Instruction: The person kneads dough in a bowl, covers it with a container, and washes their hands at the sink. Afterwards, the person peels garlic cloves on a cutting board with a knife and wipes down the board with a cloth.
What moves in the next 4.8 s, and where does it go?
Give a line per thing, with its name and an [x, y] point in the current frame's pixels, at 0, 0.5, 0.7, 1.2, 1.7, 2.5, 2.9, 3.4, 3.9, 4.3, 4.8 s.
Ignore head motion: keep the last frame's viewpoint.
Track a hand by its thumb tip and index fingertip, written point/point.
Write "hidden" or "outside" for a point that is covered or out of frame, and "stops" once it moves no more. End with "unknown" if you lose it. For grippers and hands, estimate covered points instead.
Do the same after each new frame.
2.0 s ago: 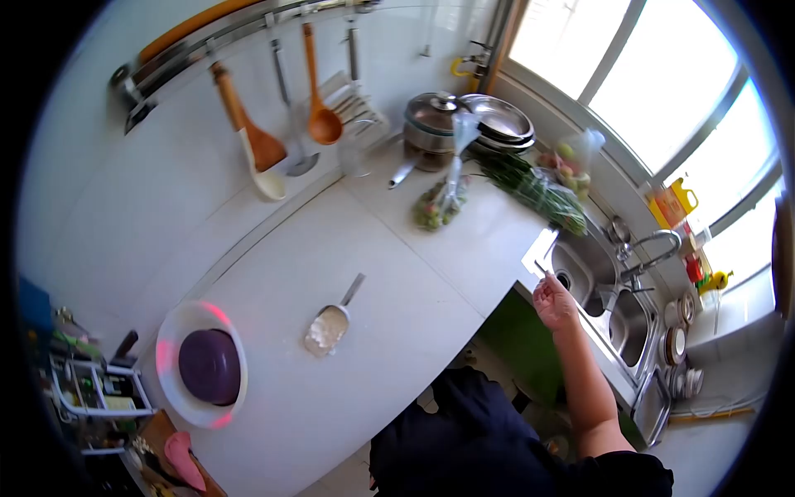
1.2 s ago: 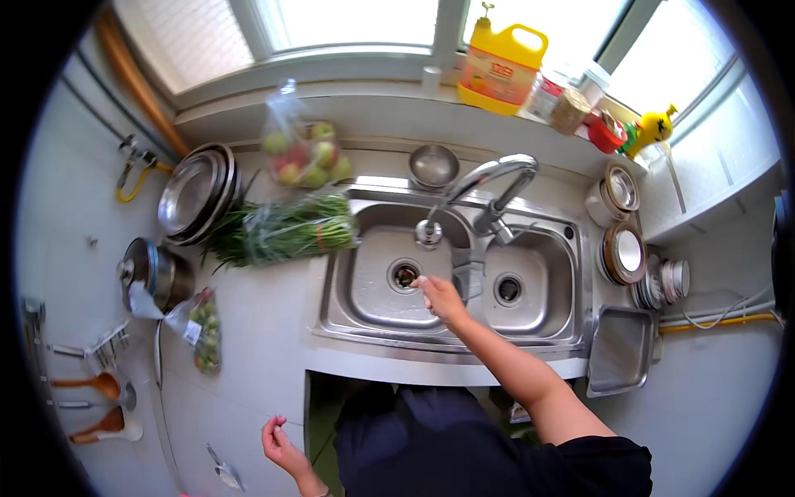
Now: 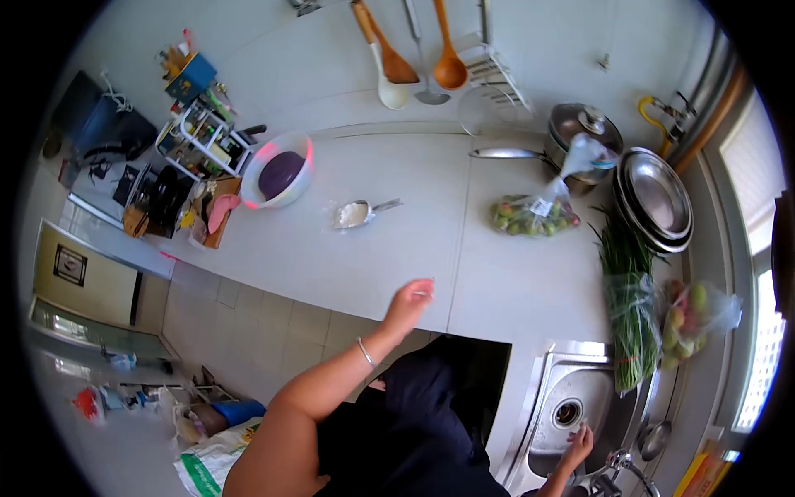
left hand: [430, 296]/[431, 284] [351, 222]/[353, 219] [333, 205]/[337, 205] [407, 255]/[411, 256] [528, 363]/[534, 357] [614, 416]/[611, 418] [608, 416]/[609, 418] [611, 426]/[609, 431] [601, 442]/[599, 436] [607, 432]/[601, 435] [608, 429]/[596, 438]
right hand: [576, 432]/[590, 421] [567, 423]/[575, 418] [570, 412]/[578, 409] [580, 465]/[578, 452] outside [608, 472]/[606, 462] outside [610, 475]/[608, 468] [606, 429]/[602, 423] [598, 430]/[602, 427] [622, 428]/[617, 423]

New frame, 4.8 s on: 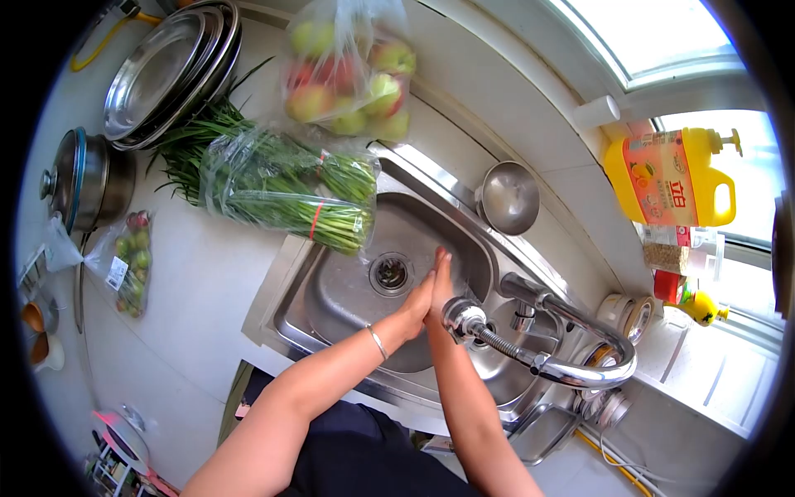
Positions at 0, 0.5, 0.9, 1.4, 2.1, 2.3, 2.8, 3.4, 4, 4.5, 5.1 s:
left hand: [430, 266]/[439, 272] [422, 288]/[426, 279] [427, 300]/[431, 287] [423, 297]/[429, 285] [420, 278]/[432, 276] [419, 299]/[437, 289] [421, 284]/[434, 273] [437, 292]/[442, 276] [438, 276]/[437, 282] [425, 265]/[427, 281] [423, 287]/[425, 286]
right hand: [440, 254]/[435, 242] [465, 269]/[443, 244] [470, 276]/[443, 250] [474, 275]/[449, 248] [476, 291]/[449, 255] [480, 293]/[451, 257] [459, 297]/[446, 263] [432, 284]/[429, 275] [415, 300]/[415, 285] [417, 303]/[419, 286] [433, 297]/[436, 288]

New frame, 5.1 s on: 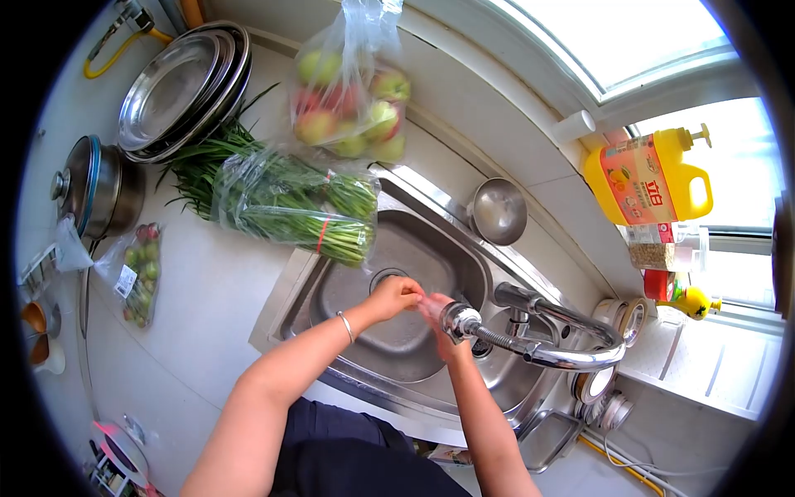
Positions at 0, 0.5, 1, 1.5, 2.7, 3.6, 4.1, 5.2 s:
left hand: [421, 297]/[424, 297] [420, 299]/[418, 299] [417, 298]/[416, 297] [422, 297]/[423, 295] [423, 296]/[427, 294] [425, 301]/[425, 287] [413, 275]/[425, 282] [416, 281]/[423, 285]
right hand: [432, 306]/[433, 298] [428, 302]/[433, 289] [426, 301]/[439, 285] [431, 297]/[440, 286] [425, 301]/[427, 302] [450, 285]/[425, 266] [466, 293]/[438, 266] [542, 349]/[553, 342]

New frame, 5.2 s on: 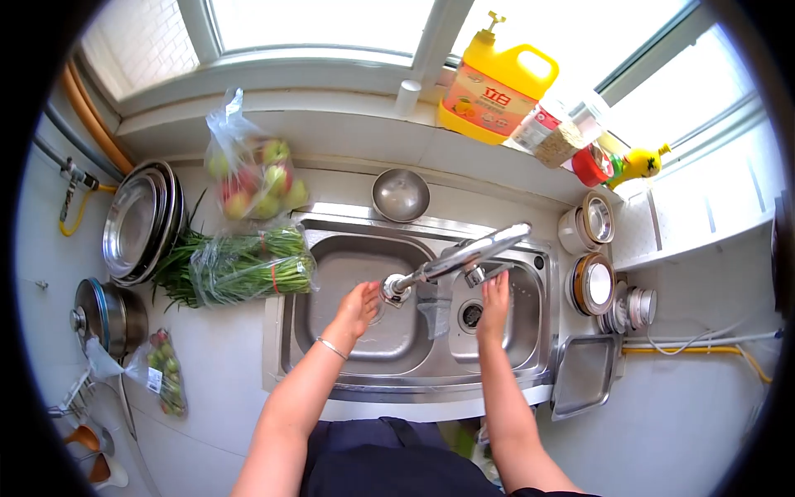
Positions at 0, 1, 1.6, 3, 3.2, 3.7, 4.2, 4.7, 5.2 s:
small steel bowl: [400, 195] [415, 318] [611, 279] hidden hidden hidden hidden hidden hidden
left hand: [365, 282]/[377, 284] [351, 347]/[348, 329] [360, 356]/[355, 339] outside outside outside outside unknown
right hand: [496, 282]/[511, 273] [436, 314]/[431, 296] [605, 295]/[605, 294] [320, 446]/[306, 438] outside outside unknown

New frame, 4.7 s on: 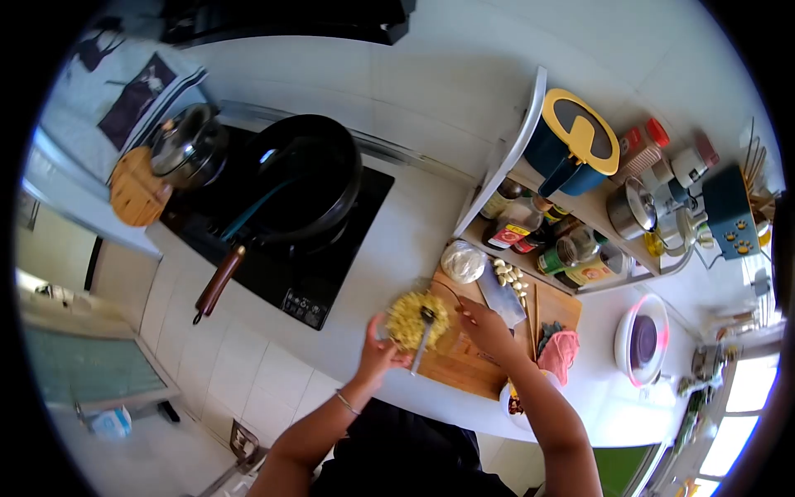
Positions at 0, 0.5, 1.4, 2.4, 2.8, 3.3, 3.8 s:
glass bowl of scrambled egg with spoon: [416, 321] [418, 196] [431, 193] stops
plastic measuring jug of nuts and dates: [519, 398] [519, 398] [516, 393] [370, 307] stops
small plastic bag with white contents: [462, 261] [462, 261] [462, 261] [454, 265] [424, 290] [415, 272] [415, 272]
cleaver with black handle: [502, 302] [502, 302] [502, 302] [502, 302] [502, 302] [496, 306] [543, 333]
left hand: [399, 341]/[379, 316] [402, 215]/[389, 198] [494, 408]/[493, 373] [342, 329]/[334, 303] [342, 333]/[337, 307] [332, 326]/[316, 302] [479, 349]/[481, 343]
right hand: [465, 318]/[463, 302] [455, 343]/[458, 329] [544, 401]/[543, 394] [459, 273]/[475, 254] [419, 288]/[432, 266] [507, 348]/[515, 331] [546, 378]/[551, 359]

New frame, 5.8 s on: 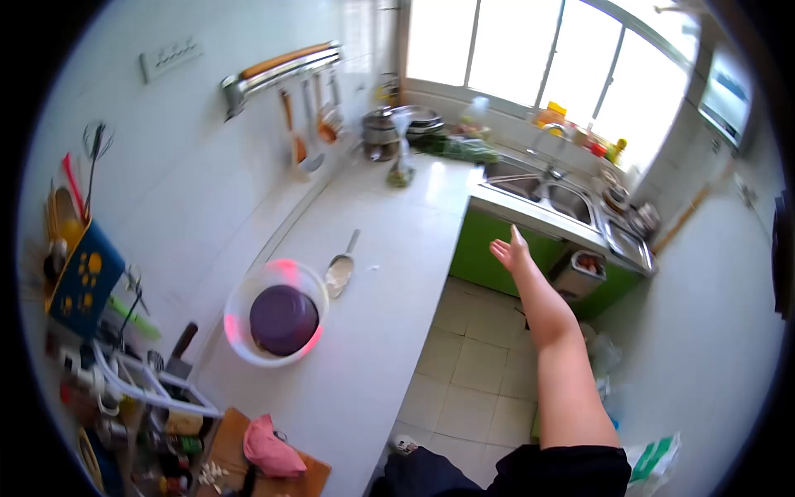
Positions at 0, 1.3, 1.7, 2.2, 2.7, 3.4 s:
pair of wooden chopsticks: hidden [244, 473] [241, 478] [226, 491] hidden hidden
left hand: outside outside [243, 493]/[239, 486] [221, 493]/[227, 489] outside outside/[201, 495]
right hand: [503, 235]/[499, 242] [249, 472]/[244, 464] [247, 482]/[247, 478] [235, 495]/[231, 486] unknown

